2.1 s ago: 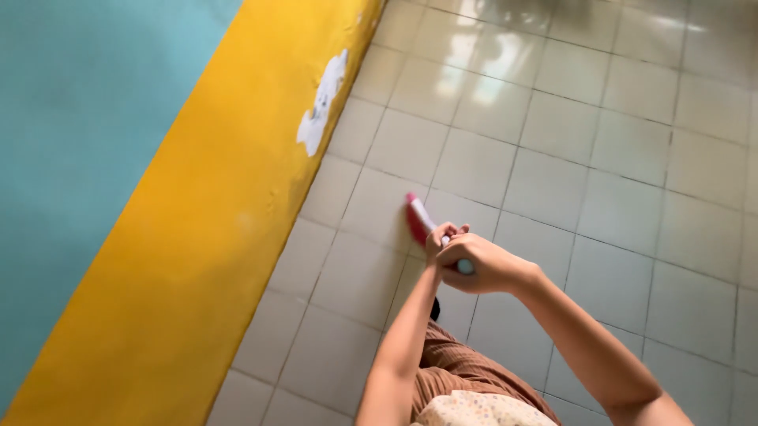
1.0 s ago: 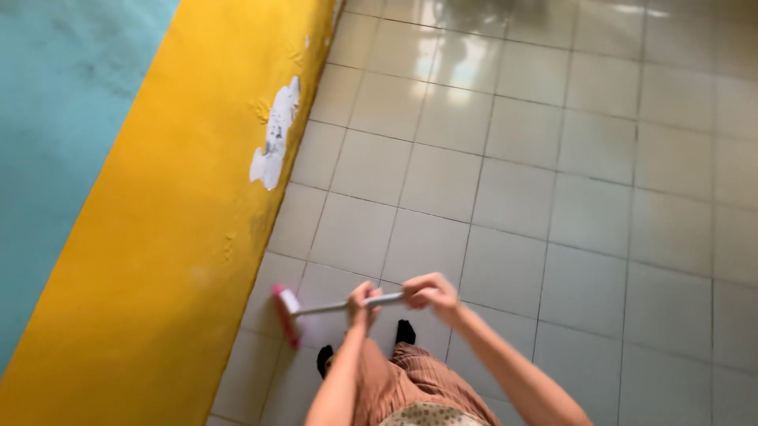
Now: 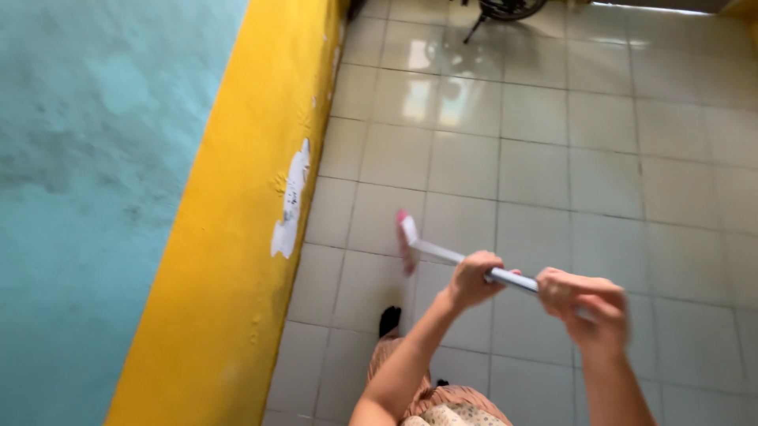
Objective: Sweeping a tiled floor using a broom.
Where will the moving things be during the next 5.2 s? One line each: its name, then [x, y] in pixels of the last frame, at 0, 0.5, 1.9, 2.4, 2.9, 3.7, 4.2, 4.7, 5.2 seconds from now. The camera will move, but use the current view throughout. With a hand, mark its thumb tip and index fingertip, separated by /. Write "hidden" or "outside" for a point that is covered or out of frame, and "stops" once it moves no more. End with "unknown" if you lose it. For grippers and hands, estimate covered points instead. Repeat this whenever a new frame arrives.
broom with pink bristles and pale handle: [452, 257] [347, 253] [446, 146] [514, 86] [401, 99] [539, 53] [566, 77] [579, 105] [627, 117]
left hand: [515, 276]/[492, 276] [392, 247]/[387, 256] [477, 157]/[471, 165] [536, 123]/[526, 127] [435, 120]/[429, 125] [513, 99]/[516, 91] [571, 148]/[563, 144] [561, 165]/[560, 163] [603, 173]/[606, 165]
right hand: [565, 297]/[540, 291] [436, 215]/[441, 247] [521, 117]/[525, 140] [539, 88]/[551, 96] [474, 79]/[469, 91] [492, 48]/[491, 50] [648, 57]/[639, 66] [603, 111]/[597, 113] [633, 171]/[613, 175]

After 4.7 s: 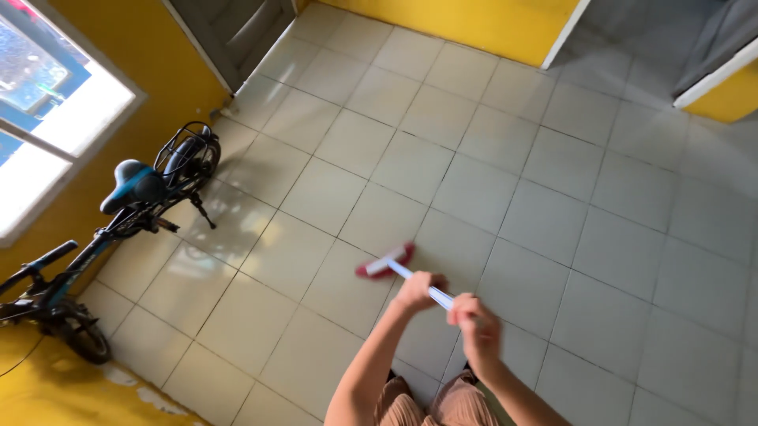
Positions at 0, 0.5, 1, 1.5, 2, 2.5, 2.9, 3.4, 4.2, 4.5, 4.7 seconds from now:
broom with pink bristles and pale handle: [405, 273] [434, 230] [677, 345] [558, 242] [442, 144] [532, 104] [589, 103] [510, 84] [698, 67] [709, 53] [632, 38]
left hand: [445, 291]/[441, 289] [469, 258]/[459, 249] [666, 365]/[654, 358] [578, 274]/[577, 272] [460, 186]/[451, 181] [577, 138]/[575, 133] [604, 137]/[609, 133] [529, 115]/[521, 118] [739, 96]/[736, 93] [702, 90]/[697, 89] [651, 74]/[647, 75]
right hand: [462, 316]/[462, 323] [520, 289]/[512, 302] outside [710, 259]/[700, 273] [512, 159]/[510, 168] [687, 79]/[673, 99] [607, 64]/[604, 67] [589, 78]/[584, 76] outside outside outside

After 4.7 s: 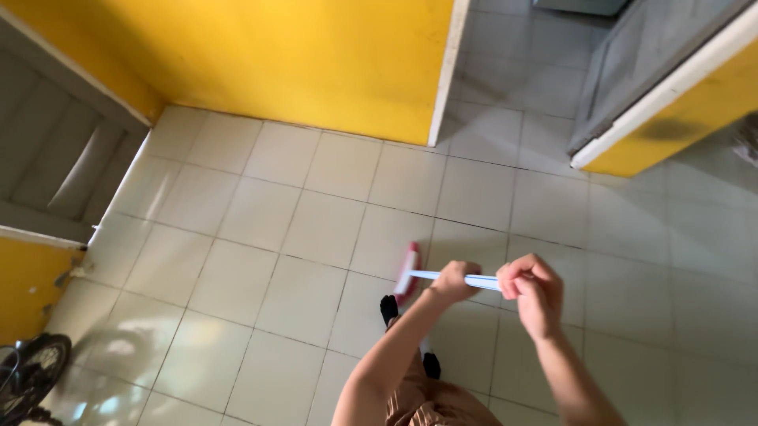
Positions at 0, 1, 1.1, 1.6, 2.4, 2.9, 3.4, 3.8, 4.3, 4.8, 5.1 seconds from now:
broom with pink bristles and pale handle: [434, 276] [336, 173] [341, 177] [308, 168] [546, 92] [445, 84] [422, 80] [535, 76] [399, 53] [338, 60] [377, 32]
left hand: [481, 283]/[479, 280] [395, 177]/[392, 181] [395, 172]/[390, 170] [357, 186]/[348, 190] [585, 132]/[576, 131] [483, 110]/[476, 110] [466, 103]/[461, 104] [555, 107]/[552, 104] [437, 74]/[433, 73] [383, 75]/[375, 78] [428, 48]/[427, 46]
right hand: [518, 279]/[511, 280] [388, 123]/[378, 127] [375, 132]/[366, 137] [366, 168]/[362, 175] [586, 45]/[582, 54] [518, 54]/[517, 53] [522, 53]/[519, 59] [553, 15]/[546, 21] [443, 11]/[437, 14] [412, 42]/[411, 46] outside

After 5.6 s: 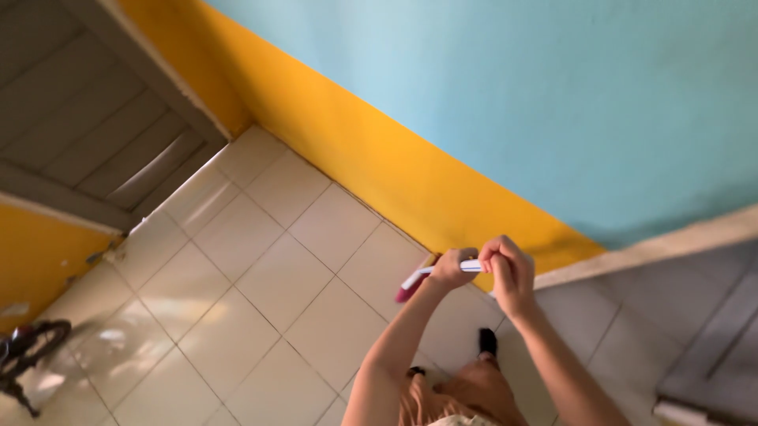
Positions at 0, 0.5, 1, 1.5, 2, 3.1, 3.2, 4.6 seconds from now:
broom with pink bristles and pale handle: [431, 270] [415, 230] [477, 252] [440, 264] [432, 253] [349, 302] [343, 317] outside
left hand: [483, 266]/[482, 259] [447, 239]/[441, 241] [515, 241]/[498, 250] [471, 249]/[463, 251] [481, 239]/[468, 251] [401, 291]/[391, 293] [393, 297]/[385, 294] outside
right hand: [497, 255]/[487, 262] [493, 241]/[490, 252] [574, 242]/[570, 250] [506, 256]/[507, 267] [533, 244]/[534, 257] [438, 312]/[438, 321] [432, 306]/[436, 320] outside

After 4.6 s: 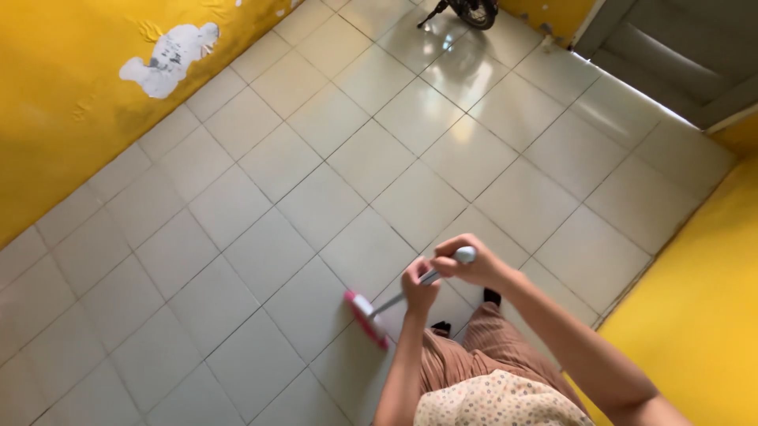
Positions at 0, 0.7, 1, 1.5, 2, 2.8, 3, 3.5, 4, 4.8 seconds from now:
broom with pink bristles and pale handle: [398, 298] [548, 151] [496, 163] [353, 230] [442, 120] [351, 146] [302, 196] [348, 166] [423, 69] [266, 101]
left hand: [433, 268]/[427, 276] [550, 175]/[544, 178] [534, 169]/[523, 178] [393, 214]/[386, 221] [489, 99]/[484, 111] [411, 142]/[401, 143] [357, 185]/[347, 189] [396, 150]/[395, 152] [453, 97]/[454, 100] [303, 96]/[300, 98]
right hand: [431, 267]/[451, 273] [548, 192]/[547, 187] [576, 170]/[593, 164] [414, 201]/[411, 202] [490, 79]/[497, 93] [416, 109]/[422, 110] [365, 171]/[365, 172] [409, 133]/[406, 133] [415, 80]/[418, 78] [323, 63]/[320, 64]

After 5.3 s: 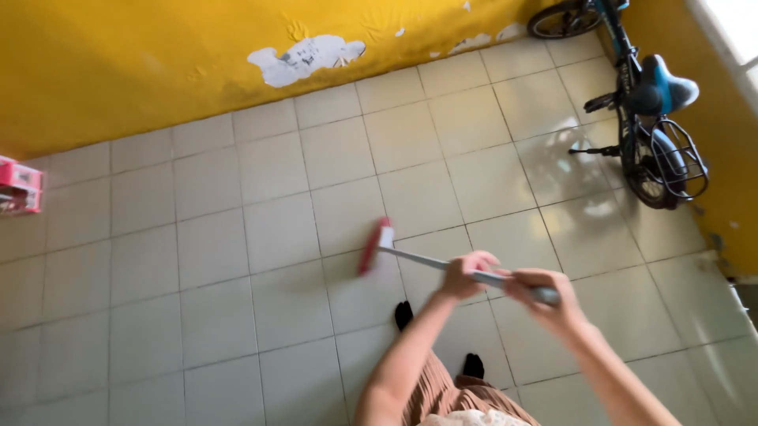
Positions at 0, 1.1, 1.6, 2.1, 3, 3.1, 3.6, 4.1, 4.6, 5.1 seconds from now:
broom with pink bristles and pale handle: [436, 263] [355, 188] [404, 150] [531, 140] [343, 61] [341, 64] [453, 73] [468, 57] [366, 10] [430, 7]
left hand: [494, 274]/[489, 271] [408, 187]/[402, 191] [458, 151]/[445, 164] [581, 156]/[577, 156] [386, 91]/[378, 90] [380, 96]/[372, 92] [496, 106]/[490, 105] [497, 118]/[496, 115] [404, 46]/[395, 52] [463, 36]/[454, 45]
right hand: [508, 290]/[507, 288] [418, 201]/[415, 197] [464, 137]/[462, 136] [573, 106]/[575, 105] [385, 73]/[388, 73] [376, 76]/[380, 76] [488, 41]/[490, 55] [477, 11]/[486, 16] outside outside

